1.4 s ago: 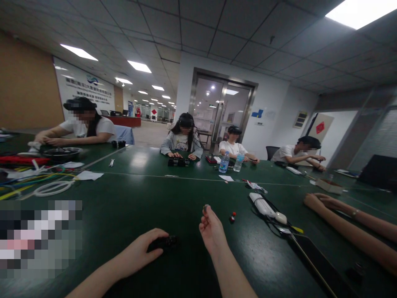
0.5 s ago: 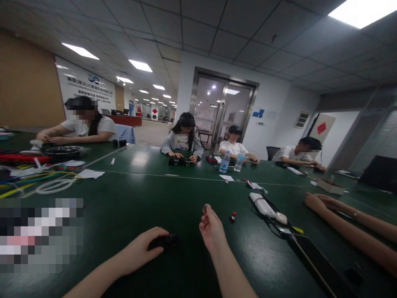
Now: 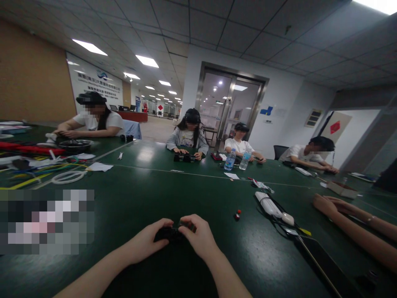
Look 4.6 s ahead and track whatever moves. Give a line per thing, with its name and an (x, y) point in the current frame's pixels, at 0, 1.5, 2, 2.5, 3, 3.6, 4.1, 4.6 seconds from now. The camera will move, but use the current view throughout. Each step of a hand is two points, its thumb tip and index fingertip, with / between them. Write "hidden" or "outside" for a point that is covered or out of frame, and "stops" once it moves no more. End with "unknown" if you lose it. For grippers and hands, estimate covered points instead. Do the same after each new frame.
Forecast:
small black plastic device: (169, 234) hidden (100, 207) stops
right hand: (181, 228)/(179, 222) (194, 219)/(193, 217) stops

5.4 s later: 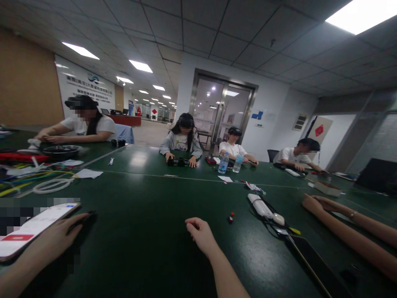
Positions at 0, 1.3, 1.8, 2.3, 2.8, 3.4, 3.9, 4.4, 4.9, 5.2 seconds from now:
small black plastic device: (87, 218) (86, 218) (85, 218) (86, 219) (86, 219) (85, 219) (84, 219) (83, 219) (128, 233) (160, 243)
right hand: (188, 225)/(185, 222) (188, 225)/(185, 222) (188, 225)/(185, 223) (189, 225)/(185, 222) (188, 225)/(185, 223) (188, 225)/(185, 222) (188, 225)/(185, 223) (188, 226)/(185, 222) (185, 228)/(183, 221) (165, 260)/(162, 244)

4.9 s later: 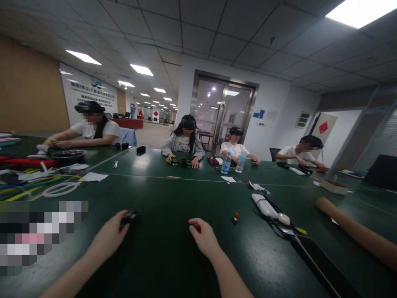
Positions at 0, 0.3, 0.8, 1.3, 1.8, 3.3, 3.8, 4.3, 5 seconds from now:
small black plastic device: (133, 235) (165, 244) stops
right hand: (189, 229)/(187, 222) (170, 261)/(167, 245) (200, 213)/(200, 209) (208, 209)/(208, 208) (207, 212)/(209, 209) (202, 214)/(201, 214) (173, 247)/(170, 240) (172, 250)/(169, 244) (172, 252)/(168, 245)

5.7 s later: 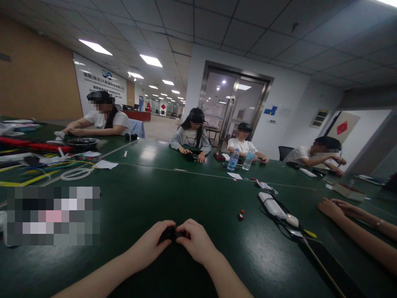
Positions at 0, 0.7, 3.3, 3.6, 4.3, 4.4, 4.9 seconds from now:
small black plastic device: (171, 233) (171, 232) (104, 202) (104, 203) (103, 203) (102, 203) (145, 209)
left hand: (168, 242)/(175, 226) (169, 242)/(176, 226) (102, 203)/(106, 199) unknown
right hand: (179, 241)/(174, 234) (179, 240)/(174, 233) (200, 222)/(196, 217) (200, 222)/(196, 217) (199, 222)/(196, 217) (200, 222)/(196, 217) (196, 224)/(193, 217)

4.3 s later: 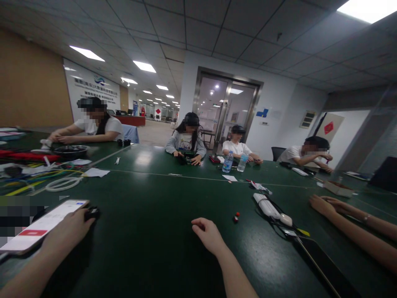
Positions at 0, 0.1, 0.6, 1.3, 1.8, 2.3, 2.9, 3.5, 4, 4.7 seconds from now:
small black plastic device: (92, 214) (91, 213) (137, 217) (160, 243) stops
small coin cell battery: hidden hidden (143, 215) (177, 227) (208, 207) (213, 208) (212, 210) (208, 213) hidden hidden
left hand: (92, 213)/(88, 209) (90, 213)/(87, 209) (135, 223)/(137, 208) (156, 255)/(166, 232) (158, 250)/(166, 232) (158, 249)/(168, 233) stops
right hand: (194, 227)/(191, 222) (194, 227)/(191, 222) (191, 230)/(187, 223) (179, 231)/(179, 226) (207, 208)/(209, 205) (212, 207)/(214, 206) (213, 208)/(214, 208) (210, 211)/(212, 209) (202, 212)/(205, 210) (171, 248)/(164, 239)

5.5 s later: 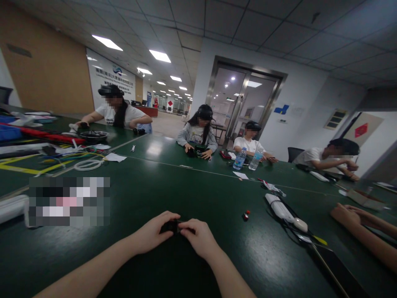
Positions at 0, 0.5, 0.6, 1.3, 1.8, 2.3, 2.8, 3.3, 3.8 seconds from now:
small black plastic device: (172, 226) (164, 207) (145, 196) (122, 191) stops
left hand: (171, 233)/(181, 219) (155, 214)/(165, 210) (140, 203)/(147, 197) (120, 195)/(123, 190) stops
right hand: (183, 232)/(176, 227) (200, 219)/(197, 213) stops

